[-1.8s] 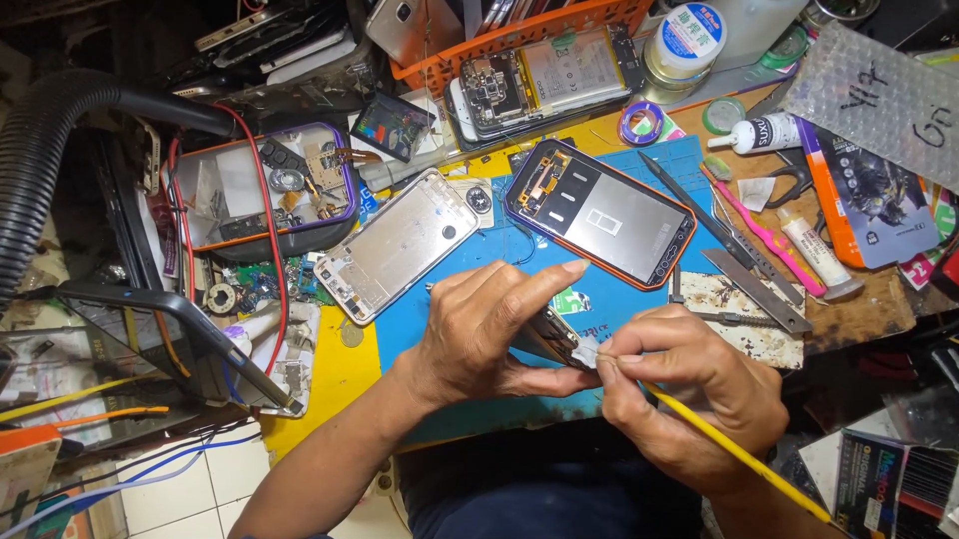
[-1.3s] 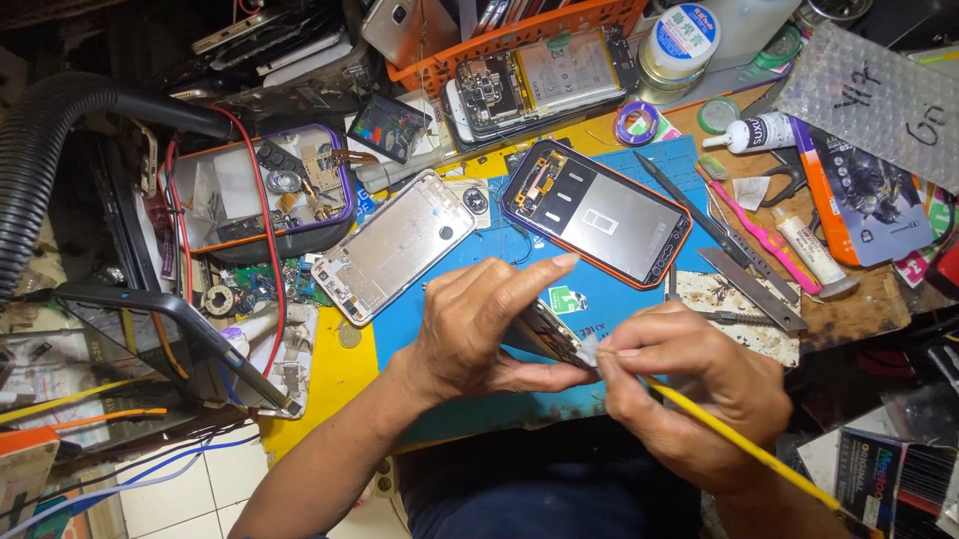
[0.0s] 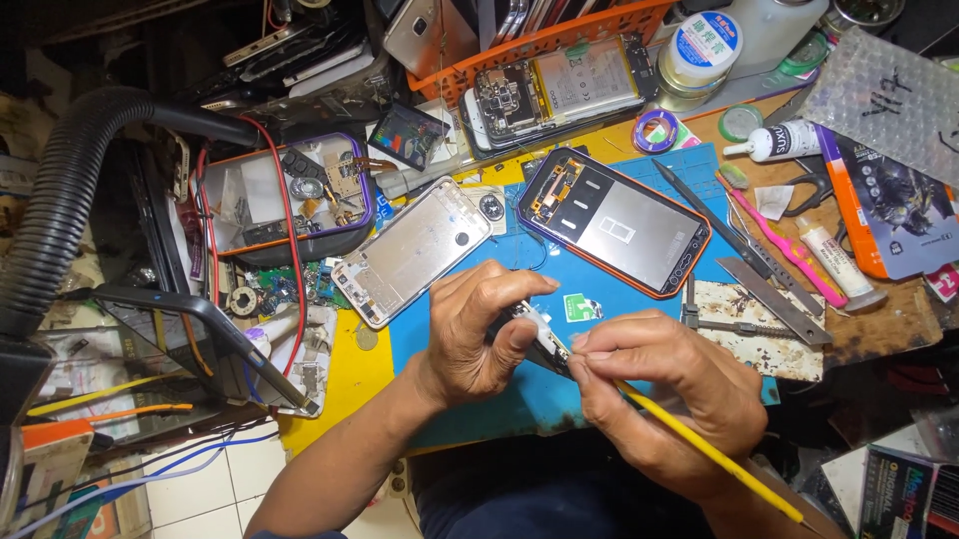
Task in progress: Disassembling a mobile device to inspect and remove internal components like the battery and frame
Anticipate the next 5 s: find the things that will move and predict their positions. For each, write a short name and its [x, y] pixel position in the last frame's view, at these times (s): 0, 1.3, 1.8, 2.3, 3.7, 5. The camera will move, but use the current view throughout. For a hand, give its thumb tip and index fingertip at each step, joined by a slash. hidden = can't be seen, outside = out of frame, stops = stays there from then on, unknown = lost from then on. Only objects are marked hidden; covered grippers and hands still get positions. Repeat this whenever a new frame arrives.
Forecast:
opened smartphone with exposed battery: [536, 335] [537, 338] [540, 334] [533, 331] [528, 319] [528, 317]
yellow-handled pick tool: [707, 449] [697, 465] [738, 455] [729, 451] [656, 465] [749, 410]
small white wipe: [548, 335] [551, 339] [555, 340] [551, 337] [567, 330] [579, 314]
left hand: [530, 328]/[546, 287] [541, 338]/[550, 293] [544, 332]/[552, 285] [529, 339]/[551, 284] [551, 334]/[549, 270] [565, 328]/[552, 267]
right hand: [565, 357]/[593, 365] [580, 359]/[598, 378] [585, 372]/[614, 374] [579, 352]/[606, 361] [575, 348]/[571, 331] [599, 346]/[612, 343]

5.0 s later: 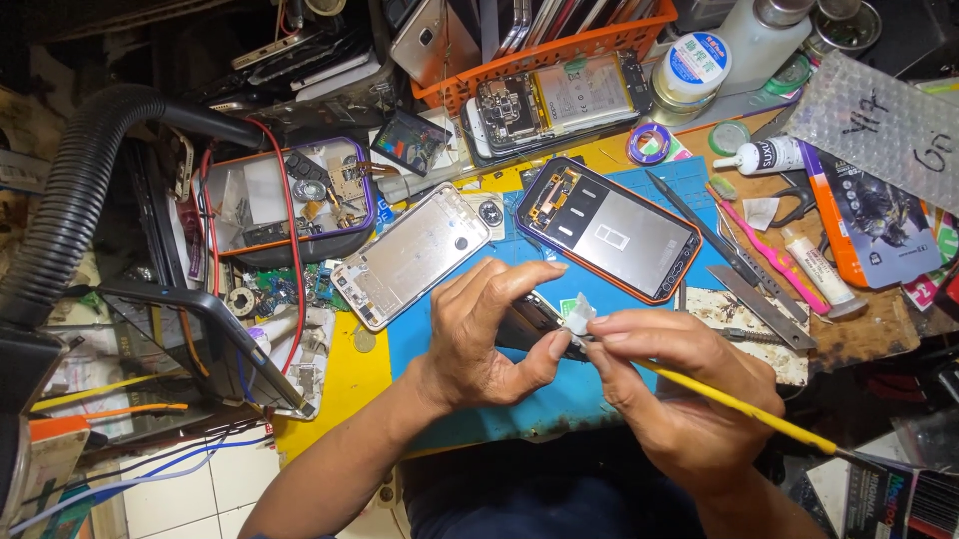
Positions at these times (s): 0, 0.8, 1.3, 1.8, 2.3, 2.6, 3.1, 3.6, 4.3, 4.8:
opened smartphone with exposed battery: [530, 319] [544, 329] [549, 334] [552, 335] [533, 311] [532, 311] [530, 312] [531, 315] [570, 342] [575, 345]
yellow-handled pick tool: [742, 407] [729, 432] [734, 433] [734, 451] [744, 444] [735, 454] [711, 460] [714, 453] [748, 447] [742, 464]
small white wipe: [580, 316] [592, 321] [593, 326] [598, 335] [591, 322] [592, 322] [591, 322] [594, 323] [616, 350] [617, 353]
left hand: [566, 329]/[554, 271] [601, 365]/[566, 261] [600, 368]/[575, 267] [605, 363]/[577, 267] [608, 368]/[585, 318] [605, 366]/[583, 318] [603, 366]/[584, 318] [601, 357]/[585, 316] [620, 374]/[595, 291] [626, 370]/[599, 297]
right hand: [599, 347]/[611, 343] [590, 341]/[610, 344] [594, 344]/[616, 358] [602, 350]/[623, 372] [604, 353]/[639, 370] [598, 352]/[627, 370] [596, 353]/[625, 367] [594, 354]/[615, 355] [619, 351]/[628, 354] [621, 355]/[627, 364]

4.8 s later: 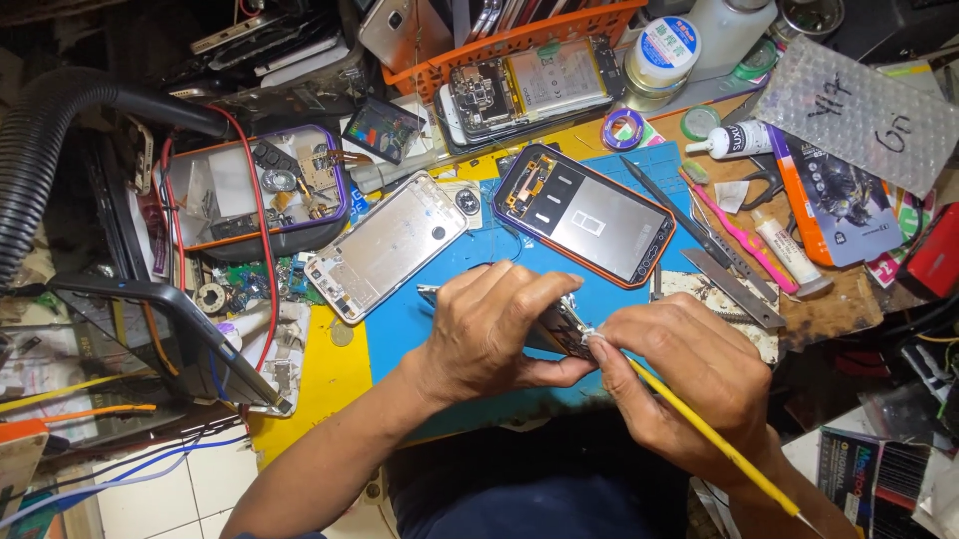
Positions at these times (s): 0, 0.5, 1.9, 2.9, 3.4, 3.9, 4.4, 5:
opened smartphone with exposed battery: [550, 328] [551, 327] [542, 324] [499, 309] [462, 295] [468, 276] [460, 269] [442, 252]
yellow-handled pick tool: [712, 436] [715, 433] [723, 407] [757, 386] [636, 336] [630, 326] stops
small white wipe: [590, 334] [589, 334] [583, 327] [600, 309] [533, 279] stops
left hand: [601, 351]/[572, 280] [601, 352]/[571, 280] [595, 349]/[558, 275] [560, 363]/[493, 255] [509, 389]/[466, 227] [510, 339]/[505, 209] [518, 329]/[477, 198] [501, 324]/[452, 189]
right hand: [594, 335]/[601, 344] [592, 338]/[596, 348] [590, 330]/[592, 330] [617, 310]/[622, 313] [546, 281]/[549, 286] [551, 277]/[558, 274] stops

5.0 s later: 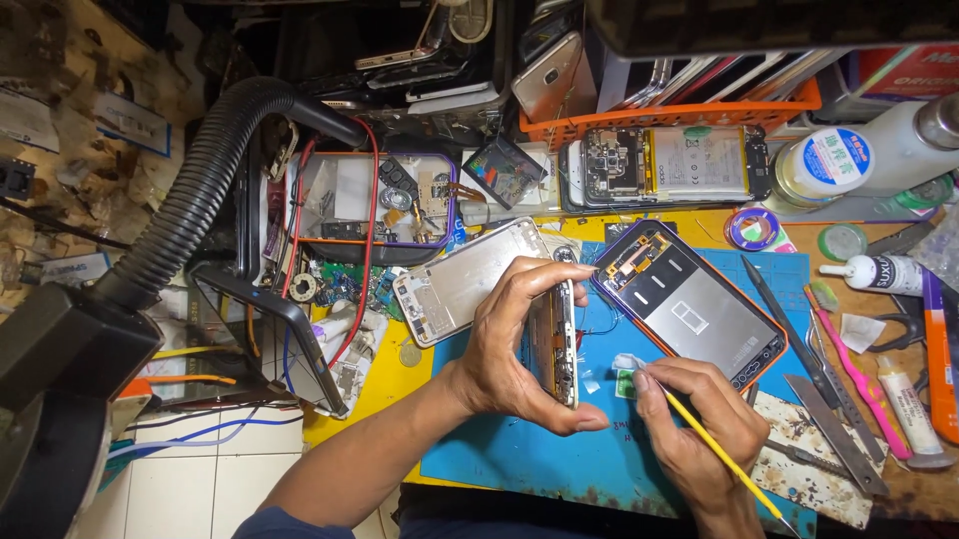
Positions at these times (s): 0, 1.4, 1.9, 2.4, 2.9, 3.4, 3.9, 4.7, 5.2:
opened smartphone with exposed battery: [554, 335] [542, 324] [573, 360] [592, 401] [594, 406] [595, 403] [593, 404] [599, 402] [608, 408]
yellow-handled pick tool: [719, 451] [719, 449] [813, 502] [813, 525] outside outside outside outside outside
small white wipe: [626, 364] [625, 363] [656, 399] [622, 400] [638, 401] [646, 398] [648, 409] [653, 418] [658, 424]
left hand: [598, 430]/[581, 274] [570, 402]/[571, 256] [608, 461]/[599, 304] [587, 422]/[625, 361] [610, 396]/[621, 364] [611, 394]/[624, 362] [614, 398]/[627, 367] [654, 446]/[651, 370] [660, 444]/[657, 381]
right hand: [637, 374]/[645, 369] [635, 375]/[642, 370] [673, 415]/[676, 408] [650, 411]/[655, 408] [658, 416]/[666, 411] [673, 434]/[700, 446] [644, 428]/[657, 436] [656, 433]/[657, 445] [663, 436]/[667, 449]

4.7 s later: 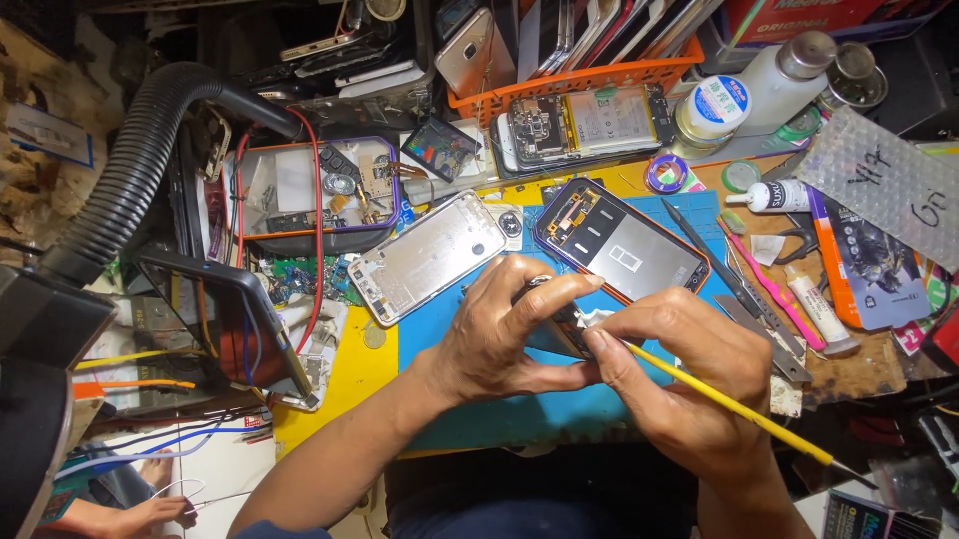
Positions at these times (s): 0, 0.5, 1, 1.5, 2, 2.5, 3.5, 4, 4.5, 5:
opened smartphone with exposed battery: [550, 326] [559, 331] [561, 330] [565, 330] [564, 331] [557, 321] [581, 342] stops
yellow-handled pick tool: [730, 403] [738, 410] [739, 409] [752, 414] [750, 414] [747, 411] [759, 452] [757, 446] stops
small white wipe: [593, 317] [598, 322] [599, 323] [603, 328] [600, 327] [604, 328] [615, 349] stops
left hand: [605, 359]/[588, 283] [610, 356]/[595, 293] [606, 354]/[592, 293] [611, 356]/[591, 290] [609, 358]/[592, 292] [607, 352]/[605, 311] [621, 374]/[606, 287] [621, 370]/[605, 285] [622, 369]/[601, 282] [624, 377]/[605, 285]
right hand: [597, 330]/[600, 340] [605, 332]/[609, 342] [603, 334]/[610, 344] [615, 339]/[624, 346] [610, 337]/[619, 347] [608, 332]/[613, 342] [625, 354]/[636, 371] [621, 343]/[636, 360] [621, 348]/[632, 358] [624, 351]/[636, 361]

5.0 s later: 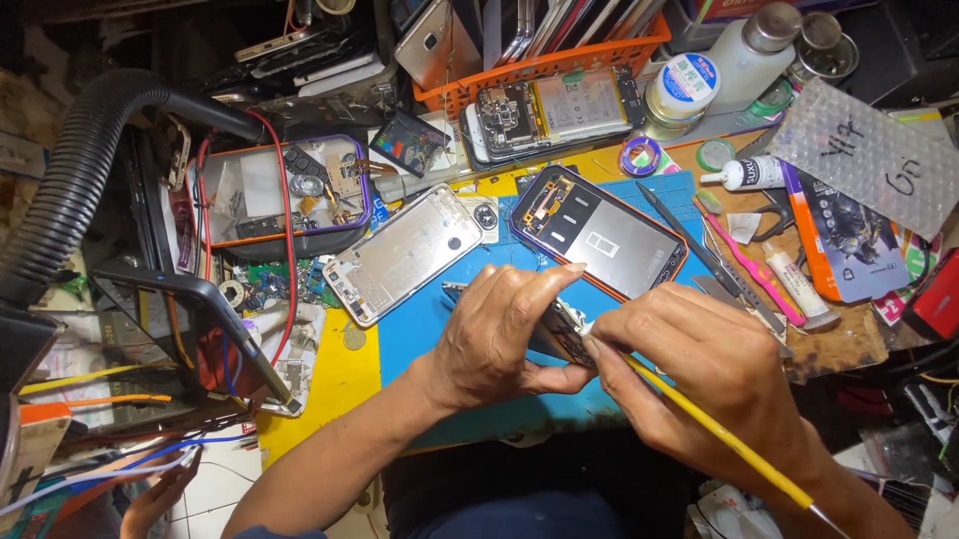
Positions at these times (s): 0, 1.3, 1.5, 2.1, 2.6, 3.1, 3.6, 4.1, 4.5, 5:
opened smartphone with exposed battery: [554, 329] [525, 311] [532, 316] [530, 318] [510, 293] [498, 287] [499, 299] [504, 311] [505, 307] [478, 288]
yellow-handled pick tool: [718, 430] [690, 334] [718, 385] [698, 410] [659, 300] [581, 214] stops
small white wipe: [586, 329] [577, 292] stops
pink toothbrush: [748, 260] [748, 260] [748, 260] [748, 260] [748, 260] [748, 260] [722, 225] [614, 326] [610, 316] [729, 218]
left hand: [597, 364]/[571, 272] [574, 350]/[520, 242] [579, 348]/[527, 245] [576, 341]/[532, 252] [560, 353]/[506, 227] [522, 287]/[506, 258] [538, 302]/[541, 267] [542, 310]/[552, 275] [541, 305]/[545, 273] [450, 223]/[442, 270]
right hand: [590, 338]/[601, 348] [584, 294]/[590, 299] [574, 324]/[578, 321] [564, 327]/[572, 334] [610, 297]/[618, 310] [624, 279]/[616, 280] [732, 242]/[736, 231] [627, 336]/[590, 310] [659, 341]/[583, 292] [754, 240]/[736, 213]

